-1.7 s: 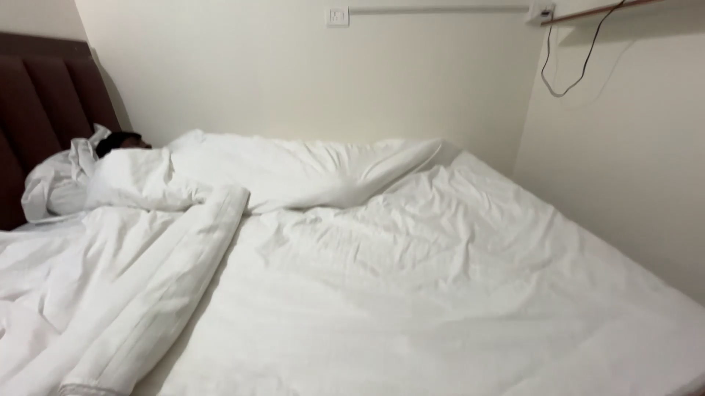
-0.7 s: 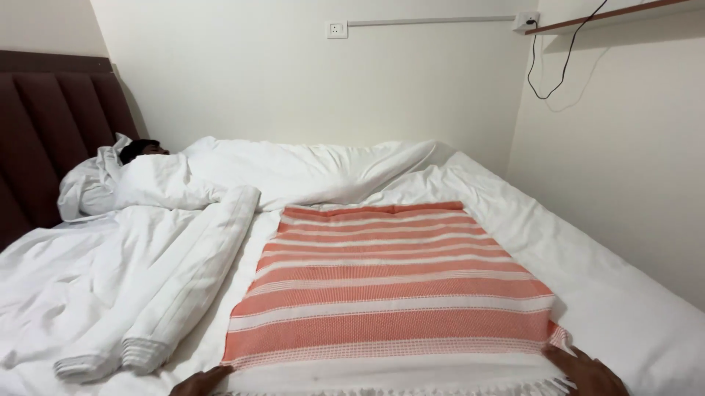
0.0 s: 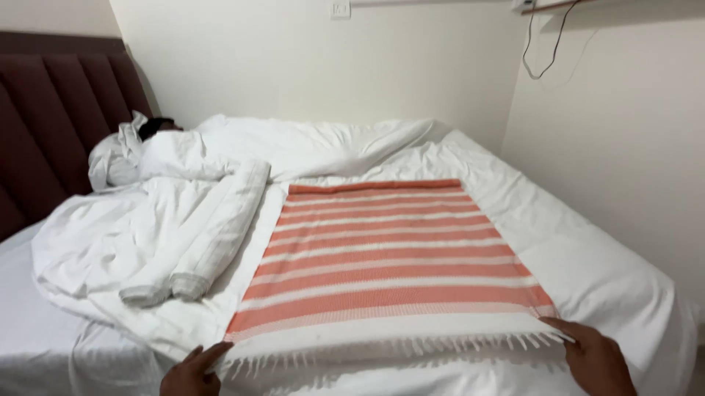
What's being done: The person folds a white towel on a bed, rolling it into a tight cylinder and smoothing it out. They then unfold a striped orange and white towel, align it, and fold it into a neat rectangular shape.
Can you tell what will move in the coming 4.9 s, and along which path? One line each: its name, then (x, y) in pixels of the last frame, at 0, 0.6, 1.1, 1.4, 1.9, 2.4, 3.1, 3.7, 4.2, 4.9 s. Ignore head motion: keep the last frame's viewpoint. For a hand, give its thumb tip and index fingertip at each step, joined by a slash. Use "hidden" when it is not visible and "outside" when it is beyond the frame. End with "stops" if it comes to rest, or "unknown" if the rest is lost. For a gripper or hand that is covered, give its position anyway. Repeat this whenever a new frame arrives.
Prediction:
orange and white striped towel: (383, 255) (386, 253) (385, 245) (388, 241) (388, 238) (388, 240) stops
left hand: (214, 377)/(232, 343) (234, 334)/(237, 322) (237, 307)/(233, 315) (248, 310)/(232, 314) (230, 315)/(214, 308) (235, 320)/(225, 316) (282, 319)/(280, 310) (287, 318)/(280, 310) (257, 307)/(250, 296) (234, 317)/(232, 311)
right hand: (571, 347)/(546, 316) (557, 304)/(554, 296) (558, 277)/(568, 280) (554, 286)/(565, 280) (571, 283)/(577, 277) (567, 282)/(574, 277) (434, 319)/(426, 298) (434, 326)/(426, 300) (431, 326)/(424, 300) (410, 292)/(411, 288)

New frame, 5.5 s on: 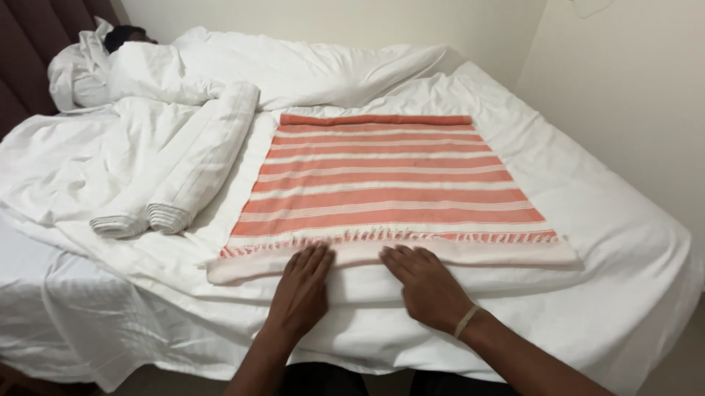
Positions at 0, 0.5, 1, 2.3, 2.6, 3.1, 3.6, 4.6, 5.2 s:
left hand: (315, 282)/(326, 251) (230, 288)/(246, 251) (196, 306)/(230, 261) (203, 254)/(201, 257) (212, 254)/(206, 257) (214, 256)/(209, 261) (212, 249)/(208, 254) (323, 287)/(339, 247) (305, 279)/(315, 247)
right hand: (415, 280)/(390, 253) (550, 264)/(524, 235) (595, 277)/(556, 252) (582, 253)/(582, 262) (578, 256)/(579, 263) (576, 253)/(577, 256) (579, 252)/(580, 256) (416, 288)/(410, 251) (541, 280)/(533, 238)

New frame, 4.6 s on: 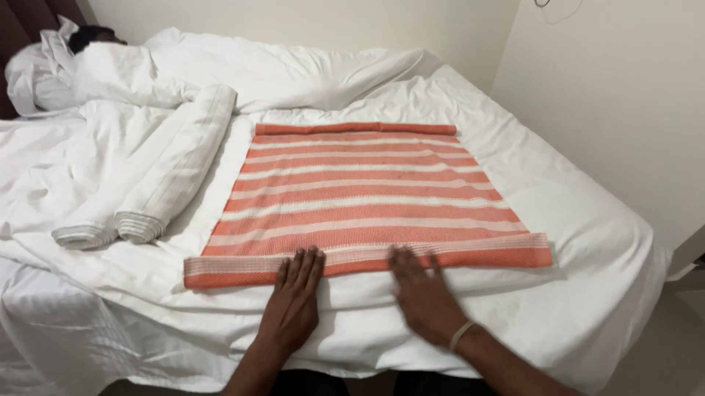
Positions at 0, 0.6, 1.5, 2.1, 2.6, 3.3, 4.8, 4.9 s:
left hand: (303, 295)/(320, 254) (285, 288)/(295, 254) (214, 268)/(207, 264) (296, 285)/(302, 264) (250, 292)/(266, 259) (173, 314)/(194, 275) (187, 276)/(184, 295) (187, 274)/(183, 294)
right hand: (397, 293)/(390, 255) (518, 280)/(509, 239) (517, 246)/(523, 249) (522, 248)/(528, 241) (469, 280)/(449, 259) (555, 280)/(532, 257) (552, 260)/(556, 258) (551, 261)/(556, 257)

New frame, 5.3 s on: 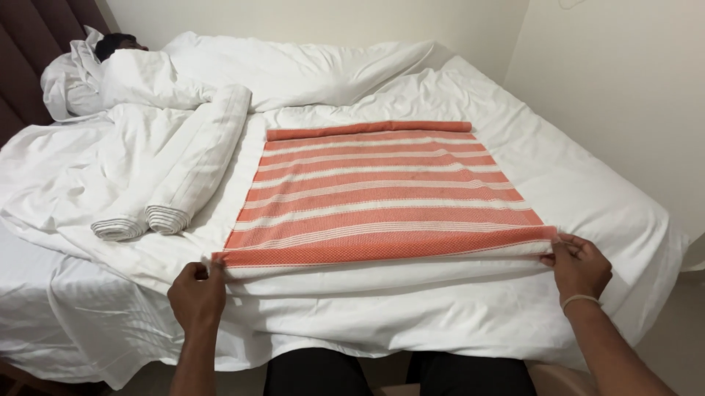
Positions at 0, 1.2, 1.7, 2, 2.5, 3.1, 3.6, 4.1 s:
left hand: (220, 261)/(208, 272) (350, 292)/(335, 250) (341, 280)/(334, 248) (278, 263)/(281, 251) (280, 270)/(288, 259) (262, 275)/(272, 251) (252, 277)/(266, 252) (230, 281)/(246, 249)
right hand: (553, 238)/(559, 239) (426, 265)/(417, 233) (484, 249)/(486, 230) (527, 236)/(524, 234) (526, 236)/(525, 229) (521, 266)/(497, 227) (525, 268)/(508, 238) (546, 251)/(521, 230)

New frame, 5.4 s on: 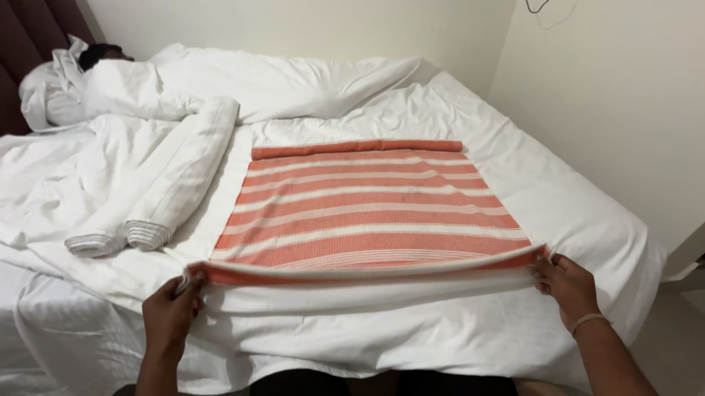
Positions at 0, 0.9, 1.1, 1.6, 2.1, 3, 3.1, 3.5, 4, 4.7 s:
left hand: (202, 275)/(203, 283) (208, 268)/(199, 281) (208, 268)/(199, 279) (238, 272)/(220, 254) (324, 296)/(310, 259) (319, 291)/(308, 259) (320, 291)/(309, 258) (320, 291)/(308, 257) (310, 291)/(304, 260) (202, 294)/(219, 258)
right hand: (538, 258)/(533, 262) (534, 248)/(541, 252) (533, 246)/(543, 251) (515, 248)/(535, 228) (406, 294)/(403, 257) (509, 238)/(503, 236) (481, 248)/(475, 242) (480, 283)/(486, 245) (499, 270)/(489, 247) (554, 272)/(517, 246)

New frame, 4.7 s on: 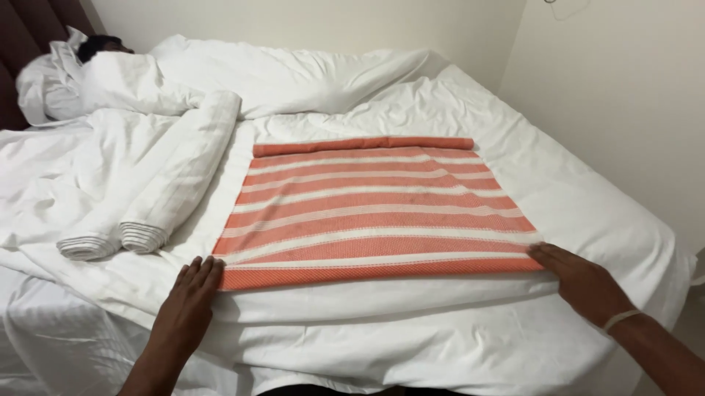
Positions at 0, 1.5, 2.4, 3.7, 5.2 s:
left hand: (197, 299)/(215, 261) (188, 292)/(188, 306) (184, 290)/(182, 297) (198, 293)/(177, 299) (235, 310)/(248, 272)
right hand: (573, 278)/(533, 249) (557, 264)/(558, 264) (553, 244)/(564, 239) (549, 252)/(563, 247) (481, 279)/(468, 254)

